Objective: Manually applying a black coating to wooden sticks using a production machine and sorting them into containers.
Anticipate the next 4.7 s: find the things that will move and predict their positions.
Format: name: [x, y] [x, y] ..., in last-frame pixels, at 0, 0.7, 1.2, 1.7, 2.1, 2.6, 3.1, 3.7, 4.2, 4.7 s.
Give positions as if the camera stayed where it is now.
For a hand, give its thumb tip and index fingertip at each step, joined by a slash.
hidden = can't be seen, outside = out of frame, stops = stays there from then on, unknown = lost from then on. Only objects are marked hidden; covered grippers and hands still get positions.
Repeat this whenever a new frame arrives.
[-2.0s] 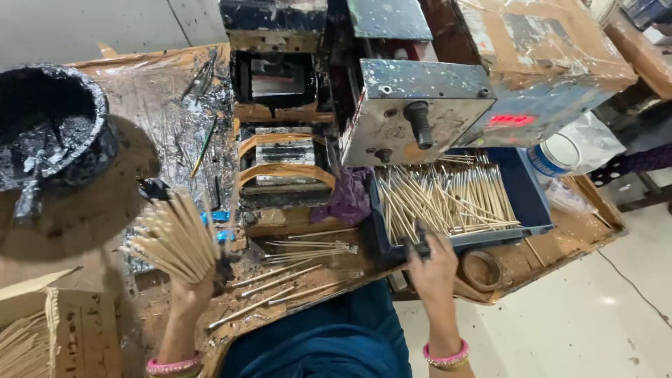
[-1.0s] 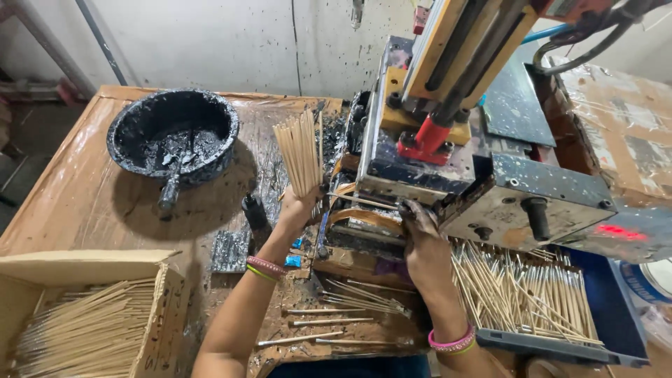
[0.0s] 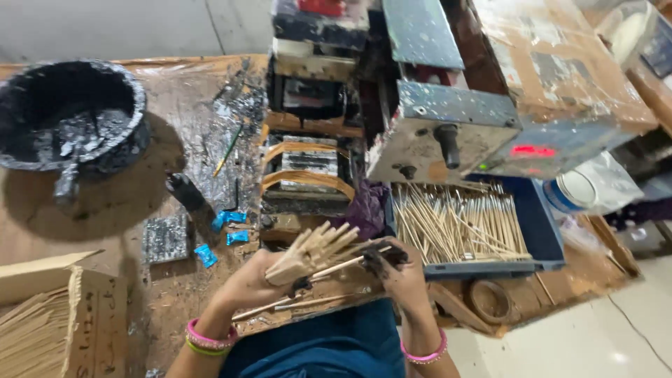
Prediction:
bundle of wooden sticks: [309, 254] [219, 122] [201, 172] [298, 237] [201, 154] [218, 122] [185, 194] [261, 216] [212, 262] [259, 291]
thin wooden stick: [342, 265] [292, 162] [307, 183] hidden hidden hidden hidden hidden hidden hidden
thin wooden stick: hidden hidden hidden hidden [291, 197] [288, 165] [328, 194] hidden hidden hidden
thin wooden stick: hidden hidden hidden hidden hidden hidden hidden [310, 226] [306, 256] [301, 283]
left hand: [286, 281]/[290, 274] [245, 155]/[249, 152] [234, 203]/[233, 196] [291, 273]/[296, 260] [225, 188]/[228, 175] [248, 155]/[251, 154] [221, 219]/[223, 216] [263, 249]/[274, 235] [214, 287]/[219, 266] [261, 311]/[267, 305]
right hand: [372, 256]/[369, 244] [343, 185]/[332, 166] [361, 203]/[357, 189] [371, 255]/[370, 236] [345, 209]/[327, 190] [339, 181]/[332, 163] [379, 220]/[374, 203] [368, 228]/[361, 224] [330, 262]/[320, 249] [322, 270]/[319, 261]

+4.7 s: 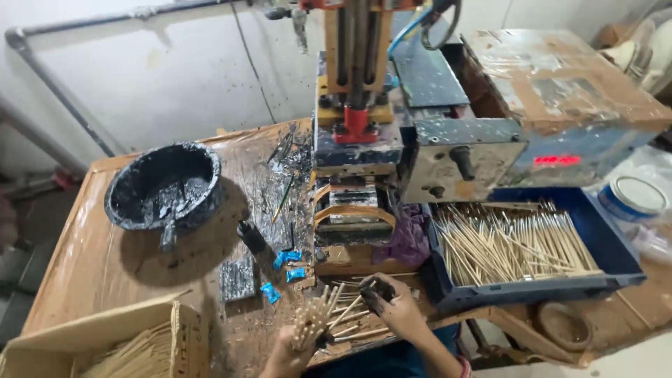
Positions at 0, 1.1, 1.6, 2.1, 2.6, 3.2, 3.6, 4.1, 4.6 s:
bundle of wooden sticks: [312, 319] [260, 181] [259, 181] [226, 226] [289, 237] [264, 182] [259, 196] [324, 266] [250, 173]
thin wooden stick: [349, 308] [332, 196] [338, 199] [405, 221] hidden hidden hidden hidden hidden
thin wooden stick: hidden hidden hidden hidden [357, 261] [337, 198] [332, 191] hidden hidden
thin wooden stick: hidden hidden hidden hidden hidden hidden hidden [372, 265] [319, 197]
left hand: [315, 338]/[320, 332] [290, 200]/[289, 200] [290, 199]/[292, 199] [260, 248]/[257, 243] [304, 263]/[307, 247] [292, 205]/[288, 203] [288, 217]/[292, 227] [319, 287]/[328, 279] [278, 198]/[283, 201]
right hand: [366, 291]/[362, 284] [380, 215]/[368, 194] [385, 214]/[371, 200] [440, 256]/[441, 243] [398, 259]/[394, 249] [389, 217]/[377, 203] [378, 202]/[372, 195] [416, 268]/[418, 255] [373, 210]/[350, 193]

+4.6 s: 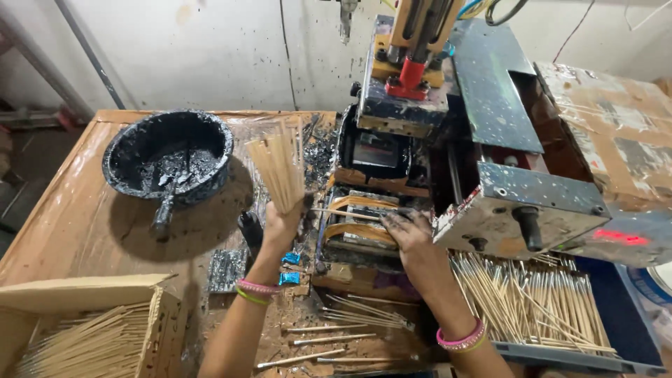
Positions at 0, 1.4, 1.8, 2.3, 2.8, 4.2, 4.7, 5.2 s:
bundle of wooden sticks: [278, 169] [295, 239] [286, 175] [276, 185] [265, 252] [282, 187] [255, 294] [266, 193]
thin wooden stick: hidden [357, 288] [347, 216] hidden hidden hidden hidden hidden
left hand: [303, 202]/[307, 206] [304, 274]/[308, 274] [305, 202]/[307, 205] [294, 208]/[294, 201] [306, 314]/[313, 306] [301, 212]/[302, 219] [281, 313]/[281, 312] [283, 224]/[285, 227]
right hand: [407, 242]/[386, 218] [412, 299]/[405, 291] [394, 243]/[386, 220] [409, 234]/[415, 208] [472, 322]/[486, 311] [400, 231]/[401, 224] [469, 326]/[476, 314] [391, 259]/[374, 243]

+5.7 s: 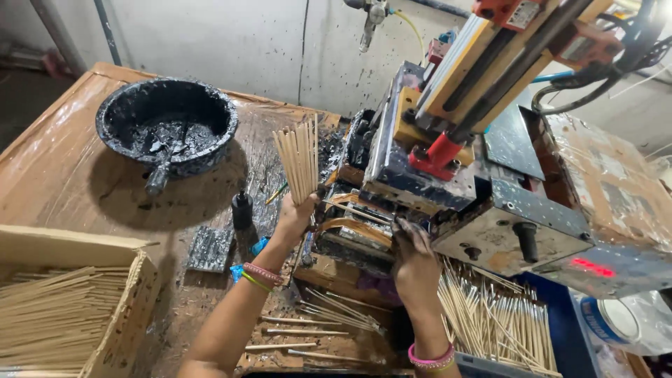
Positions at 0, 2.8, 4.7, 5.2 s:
bundle of wooden sticks: [299, 162] [273, 223] [255, 218] [274, 167]
thin wooden stick: hidden hidden [327, 271] [344, 216]
left hand: [314, 197]/[316, 198] [275, 255]/[283, 242] [261, 252]/[262, 247] [291, 202]/[289, 208]
right hand: [402, 244]/[396, 224] [391, 298]/[390, 284] [367, 289]/[368, 274] [387, 250]/[380, 225]

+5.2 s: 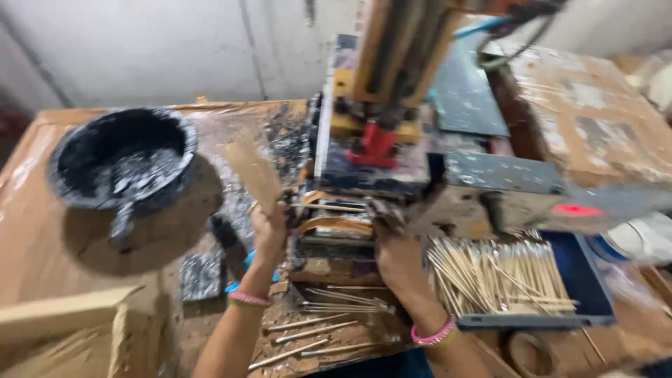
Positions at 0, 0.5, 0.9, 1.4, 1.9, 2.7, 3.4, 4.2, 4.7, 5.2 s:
bundle of wooden sticks: [254, 173] [253, 173] [252, 172] [251, 171] [261, 169] [248, 256] [249, 176] [225, 227] [363, 290] [256, 164]
thin wooden stick: hidden hidden hidden [334, 215] [349, 203] hidden hidden hidden hidden hidden
thin wooden stick: hidden hidden hidden hidden hidden hidden hidden hidden [403, 303] [319, 208]
right hand: [384, 231]/[372, 208] [390, 222]/[389, 205] [449, 292]/[460, 269] [389, 240]/[374, 223] [399, 228]/[389, 210] [479, 313]/[487, 295] [377, 234]/[358, 212] [389, 260]/[392, 249] [432, 294]/[432, 283] [367, 234]/[350, 210]

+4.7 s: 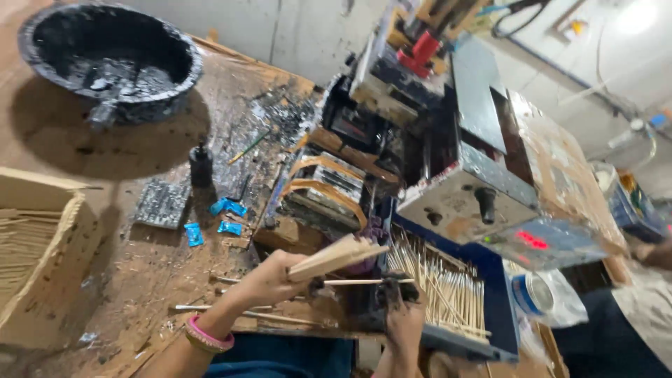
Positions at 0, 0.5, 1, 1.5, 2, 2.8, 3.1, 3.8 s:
bundle of wooden sticks: [334, 257] [270, 109] [263, 123] [205, 181] [255, 170] [256, 123] [212, 165] [274, 166]
thin wooden stick: [363, 281] [317, 171] [318, 178] hidden hidden hidden hidden hidden
thin wooden stick: hidden hidden hidden hidden [314, 230] [316, 179] [344, 215] hidden
left hand: [307, 277]/[310, 273] [282, 147]/[286, 149] [282, 157]/[284, 164] [240, 220]/[237, 225] [259, 204]/[259, 213] [275, 154]/[275, 164] [237, 193]/[229, 188] [275, 200]/[276, 203]
right hand: [388, 283]/[390, 274] [354, 208]/[345, 182] [366, 212]/[360, 195] [426, 316]/[434, 306] [363, 258]/[359, 243] [358, 211]/[354, 191] [379, 251]/[380, 237] [367, 258]/[364, 243]

